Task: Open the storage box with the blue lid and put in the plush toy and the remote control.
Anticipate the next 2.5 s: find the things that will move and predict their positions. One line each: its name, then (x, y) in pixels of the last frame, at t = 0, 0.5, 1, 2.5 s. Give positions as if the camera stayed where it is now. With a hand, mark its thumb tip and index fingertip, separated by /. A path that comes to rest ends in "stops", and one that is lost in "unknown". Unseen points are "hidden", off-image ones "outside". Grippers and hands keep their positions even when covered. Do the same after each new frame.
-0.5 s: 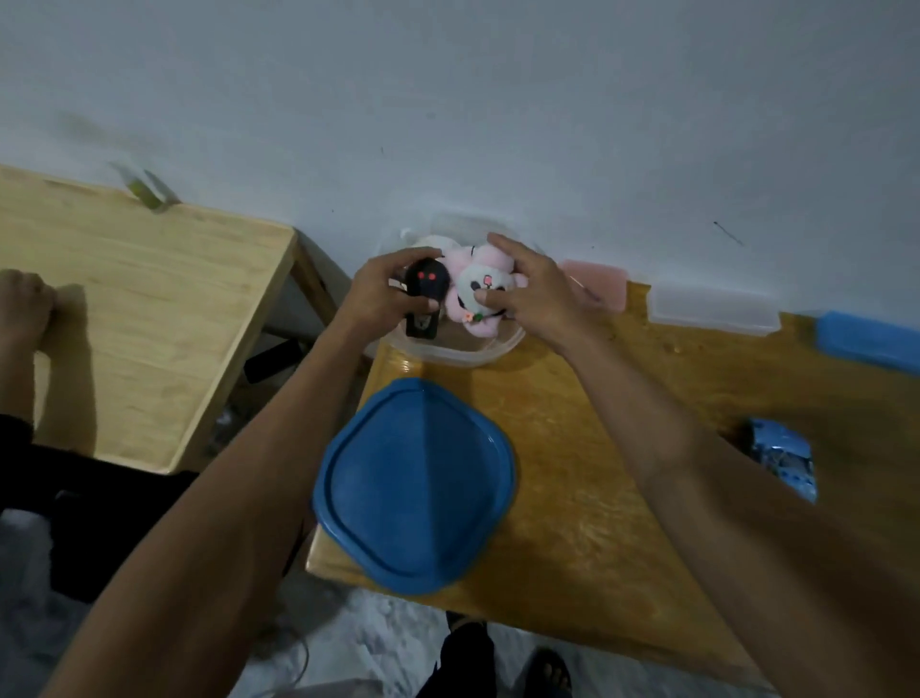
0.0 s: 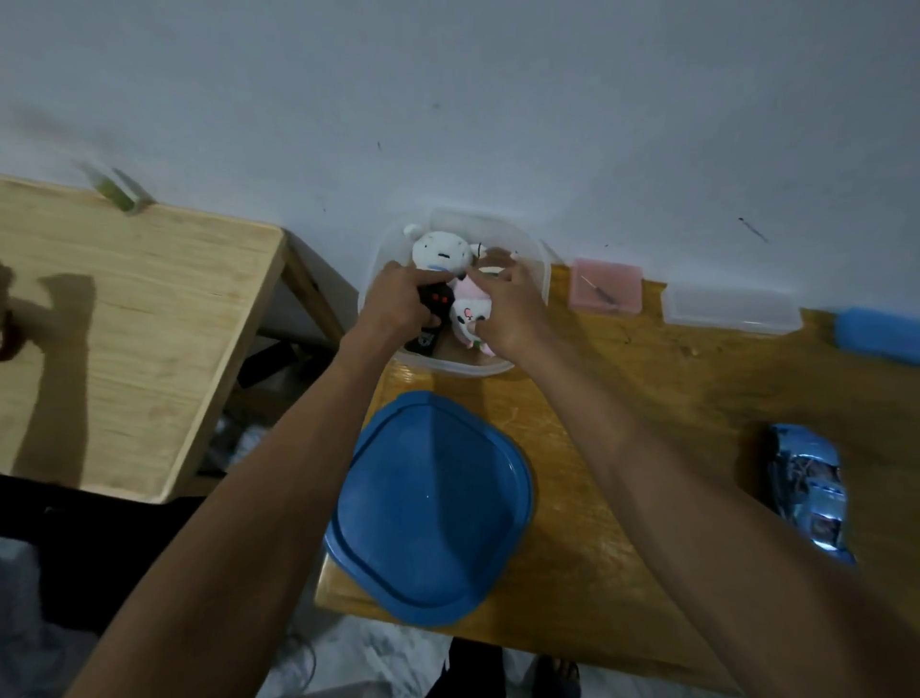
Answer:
blue storage box lid: (428, 507) (428, 507) (445, 519) (458, 287)
left hand: (428, 326)/(444, 277) (407, 371)/(384, 322) (411, 525)/(380, 463) (438, 297)/(388, 257)
right hand: (475, 326)/(473, 265) (497, 349)/(506, 314) (490, 530)/(522, 473) (480, 303)/(537, 248)

